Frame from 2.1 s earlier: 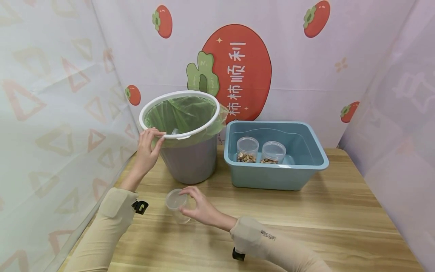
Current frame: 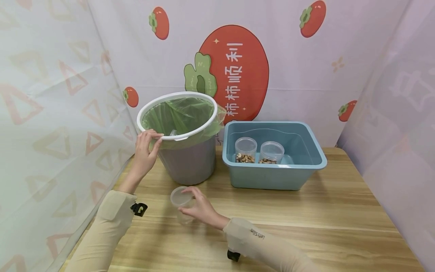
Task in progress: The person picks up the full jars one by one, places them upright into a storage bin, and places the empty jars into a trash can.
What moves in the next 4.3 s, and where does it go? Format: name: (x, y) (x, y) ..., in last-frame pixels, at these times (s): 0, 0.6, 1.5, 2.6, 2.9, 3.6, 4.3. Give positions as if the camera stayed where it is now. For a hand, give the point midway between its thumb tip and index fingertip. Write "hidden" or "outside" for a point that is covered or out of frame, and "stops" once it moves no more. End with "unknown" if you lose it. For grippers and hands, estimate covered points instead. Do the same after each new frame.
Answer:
empty clear plastic jar: (183, 206) (192, 197) (205, 175) (210, 134) (206, 120) (198, 104) hidden
right hand: (179, 202) (190, 190) (205, 166) (216, 118) (216, 103) (205, 88) (203, 106)

